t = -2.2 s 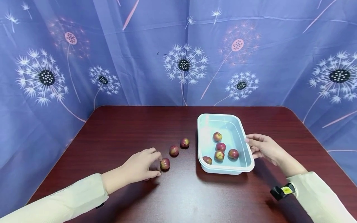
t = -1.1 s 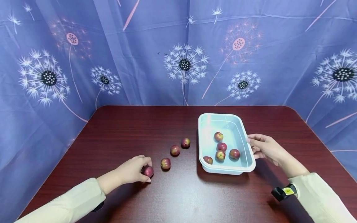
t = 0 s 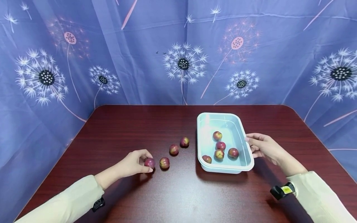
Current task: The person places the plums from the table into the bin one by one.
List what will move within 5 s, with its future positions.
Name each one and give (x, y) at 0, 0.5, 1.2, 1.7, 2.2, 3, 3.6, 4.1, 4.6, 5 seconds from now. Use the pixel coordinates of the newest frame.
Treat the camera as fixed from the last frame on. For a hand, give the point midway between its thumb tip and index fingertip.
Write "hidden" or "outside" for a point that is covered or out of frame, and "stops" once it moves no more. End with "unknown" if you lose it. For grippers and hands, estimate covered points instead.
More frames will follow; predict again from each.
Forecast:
dark red plum: (150, 164) (152, 159) (164, 155) (173, 151) (181, 146) (197, 132) (206, 131) (215, 132) (223, 138) (227, 140)
left hand: (154, 166) (156, 160) (167, 156) (177, 153) (185, 148) (202, 133) (210, 133) (218, 134) (226, 139) (230, 141)

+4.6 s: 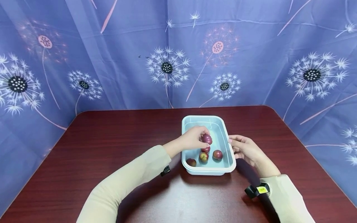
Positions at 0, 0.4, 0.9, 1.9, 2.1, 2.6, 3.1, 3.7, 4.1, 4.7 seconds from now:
dark red plum: (207, 139) (212, 141) (214, 145) stops
left hand: (210, 141) (215, 142) (218, 146) (218, 144) (220, 142) (218, 137) (212, 129) (196, 127) (186, 128) (177, 135)

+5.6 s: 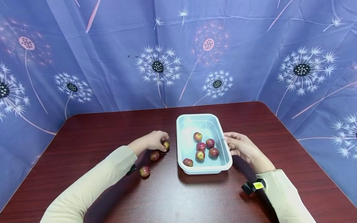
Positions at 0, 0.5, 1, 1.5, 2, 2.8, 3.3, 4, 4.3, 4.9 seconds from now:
red and yellow plum: (165, 146) (166, 144) (164, 136) (169, 127) (185, 126) (195, 140) (193, 146) (191, 147) stops
left hand: (169, 146) (169, 145) (168, 138) (173, 128) (189, 127) (198, 142) (197, 149) (197, 148) (197, 148) (197, 141)

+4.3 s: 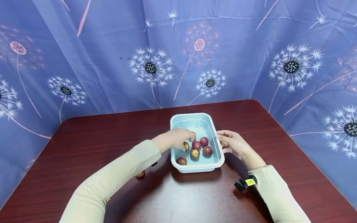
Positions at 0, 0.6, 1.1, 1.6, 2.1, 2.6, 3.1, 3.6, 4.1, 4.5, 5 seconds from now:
left hand: (190, 147) (191, 140) (181, 131) (173, 134) (166, 145) (161, 156) (150, 166) (144, 172) (141, 172) (143, 173) (144, 174)

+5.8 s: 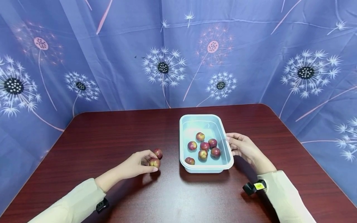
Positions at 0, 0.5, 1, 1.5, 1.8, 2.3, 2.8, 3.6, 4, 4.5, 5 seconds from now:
red and yellow plum: (155, 164) (161, 165) (164, 163) (168, 154) (171, 147) (181, 135) (188, 131) (200, 128) (204, 129) (206, 132) (209, 133)
left hand: (159, 165) (165, 166) (168, 165) (171, 156) (174, 148) (185, 136) (192, 131) (202, 128) (205, 129) (208, 132) (211, 133)

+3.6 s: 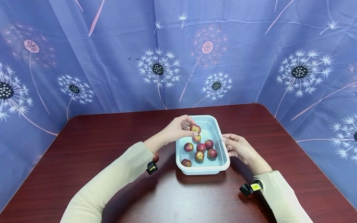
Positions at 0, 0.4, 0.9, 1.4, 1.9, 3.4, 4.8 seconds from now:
red and yellow plum: (195, 129) (199, 131) (201, 133) (205, 134) (204, 135) (202, 140) (202, 140)
left hand: (197, 129) (201, 130) (204, 133) (207, 134) (208, 135) (205, 129) (184, 128)

